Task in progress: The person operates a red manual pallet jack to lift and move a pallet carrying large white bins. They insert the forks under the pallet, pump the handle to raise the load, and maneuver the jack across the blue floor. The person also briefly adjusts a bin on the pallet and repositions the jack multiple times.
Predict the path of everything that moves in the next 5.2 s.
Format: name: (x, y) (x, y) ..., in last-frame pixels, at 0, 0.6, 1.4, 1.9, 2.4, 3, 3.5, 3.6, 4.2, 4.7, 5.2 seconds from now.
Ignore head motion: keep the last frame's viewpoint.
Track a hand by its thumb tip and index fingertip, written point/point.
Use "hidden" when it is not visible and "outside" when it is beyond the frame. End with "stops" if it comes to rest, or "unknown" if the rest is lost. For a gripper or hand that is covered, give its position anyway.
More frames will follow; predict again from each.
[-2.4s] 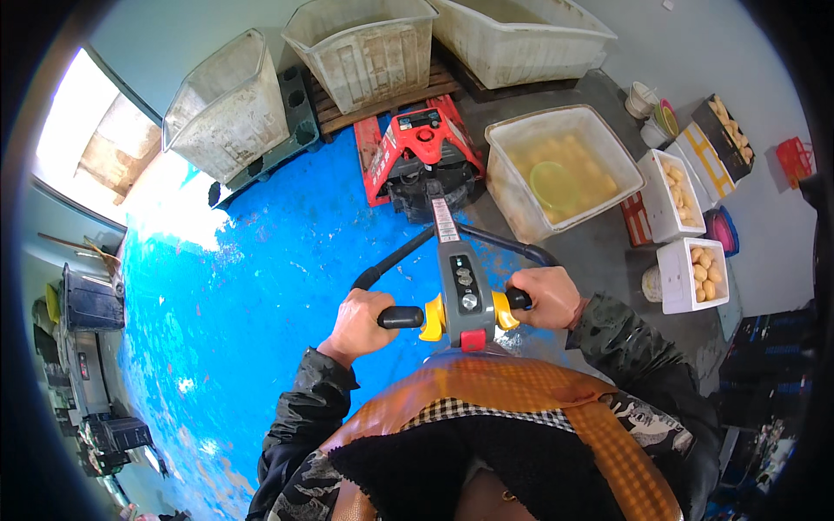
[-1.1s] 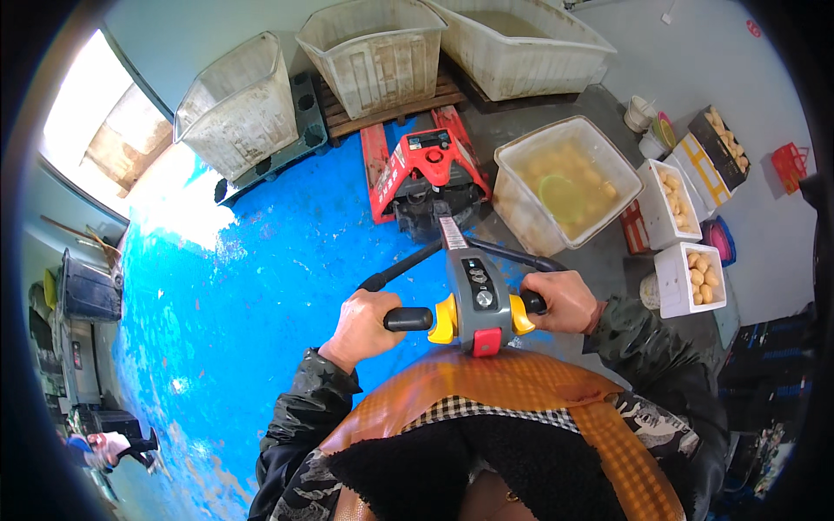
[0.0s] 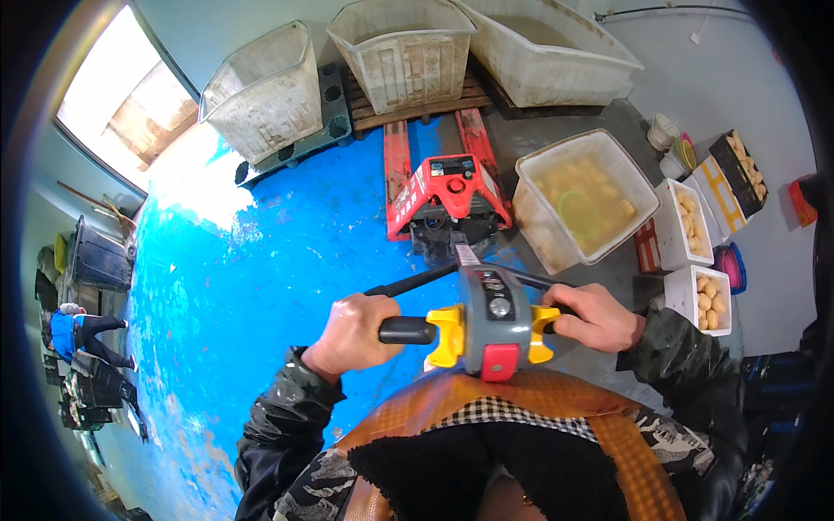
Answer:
red pallet jack: (451, 204) (455, 204) (429, 179) (471, 109) (456, 91) (404, 90) (382, 69) (381, 65) (408, 73) (469, 56) (474, 56)
left hand: (397, 337)/(390, 326) (299, 269)/(296, 260) (322, 268)/(325, 262) (411, 222)/(417, 216) (404, 200)/(408, 195) (351, 178)/(358, 173) (336, 132)/(338, 124) (339, 127)/(340, 119) (447, 108)/(446, 89) (540, 105)/(535, 93) (513, 130)/(515, 124)
right hand: (548, 323)/(549, 311) (416, 278)/(415, 323) (416, 276)/(428, 299) (499, 235)/(511, 221) (491, 214)/(495, 196) (426, 206)/(434, 190) (403, 141)/(423, 133) (403, 135)/(424, 129) (555, 86)/(561, 91) (581, 60)/(586, 59) (567, 88)/(571, 90)

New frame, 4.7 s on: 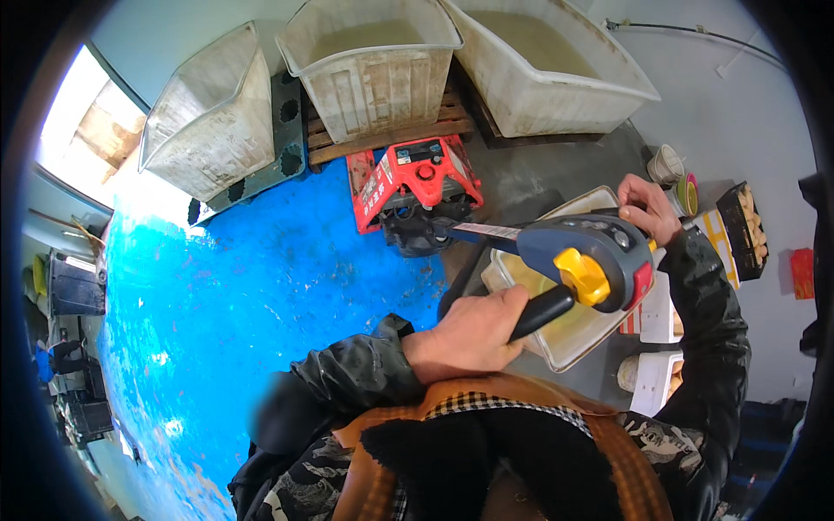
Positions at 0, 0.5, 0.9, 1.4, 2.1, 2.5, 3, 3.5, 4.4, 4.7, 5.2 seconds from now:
red pallet jack: (421, 191) (433, 176) (407, 154) (379, 164) (369, 164) (362, 166) (369, 155) (365, 154) (392, 166) (396, 178) (392, 187)
wooden pallet: (387, 134) (387, 134) (387, 134) (387, 134) (347, 154) (336, 156) (345, 145) (337, 146) (367, 157) (376, 166) (365, 172)
large white bin of water: (373, 68) (373, 68) (373, 68) (373, 68) (336, 117) (333, 100) (335, 81) (332, 83) (360, 91) (369, 97) (358, 97)
left hand: (519, 339)/(518, 307) (475, 327)/(480, 314) (400, 313)/(406, 306) (351, 318)/(355, 316) (351, 317)/(356, 314) (352, 325)/(357, 320) (356, 326)/(363, 319) (360, 324)/(367, 316) (361, 352)/(352, 329) (377, 412)/(362, 394) (374, 438)/(354, 424)
right hand: (620, 213)/(628, 206) (579, 242)/(584, 239) (503, 276)/(507, 273) (414, 287)/(415, 303) (408, 298)/(409, 306) (407, 302)/(411, 313) (414, 301)/(415, 309) (417, 299)/(418, 306) (454, 338)/(458, 310) (457, 328)/(458, 314) (460, 333)/(462, 318)

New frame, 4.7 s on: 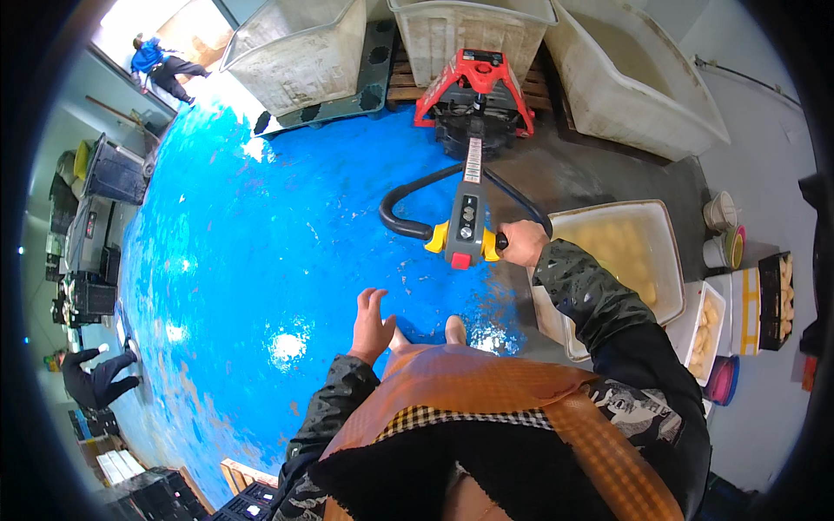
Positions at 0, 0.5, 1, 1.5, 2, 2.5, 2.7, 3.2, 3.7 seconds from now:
red pallet jack: (477, 99) (472, 104) (471, 87) (510, 3) (505, 16) (411, 45) (382, 113) (368, 71) outside
wooden pallet: (463, 85) (459, 84) (459, 79) (484, 39) (473, 52) (418, 63) (406, 108) (384, 79) (357, 30)
large white bin of water: (470, 29) (462, 25) (460, 13) outside outside outside (368, 9) outside outside
left hand: (391, 318)/(384, 291) (378, 345)/(364, 321) (391, 265)/(387, 224) (404, 141)/(406, 122) (375, 187)/(380, 174) (351, 245)/(343, 198) (345, 350)/(300, 307) (334, 480)/(322, 473) (233, 143)/(242, 100)
right hand: (497, 251)/(501, 240) (498, 256)/(504, 245) (500, 255)/(514, 240) (595, 158)/(587, 137) (588, 210)/(587, 186) (554, 301)/(545, 263) (543, 340)/(535, 300) (456, 283)/(472, 248) (329, 150)/(349, 137)

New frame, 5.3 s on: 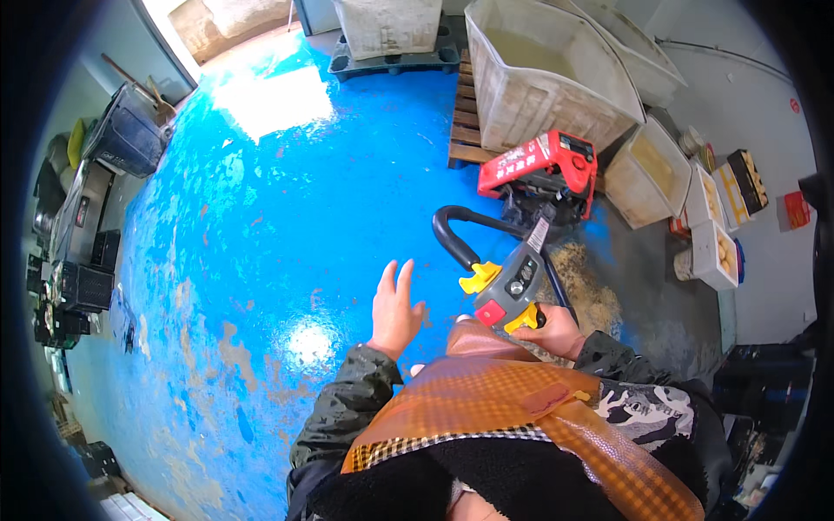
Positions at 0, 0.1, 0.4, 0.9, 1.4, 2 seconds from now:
red pallet jack: (550, 180) (543, 179) (474, 187) (406, 172) (304, 222) (236, 284)
wooden pallet: (480, 124) (470, 124) (396, 132) (340, 118) (260, 163) (210, 217)
large white bin of water: (547, 81) (541, 77) (463, 75) (398, 58) (287, 107) (211, 201)
left hand: (419, 306)/(408, 261) (403, 314)/(390, 273) (305, 340)/(287, 317) (234, 419)/(225, 416) (242, 447)/(237, 447) (197, 422)/(195, 421)
right hand: (513, 333)/(515, 319) (500, 334)/(502, 320) (423, 317)/(430, 309) (359, 295)/(375, 288) (273, 303)/(285, 299) (233, 317)/(242, 316)

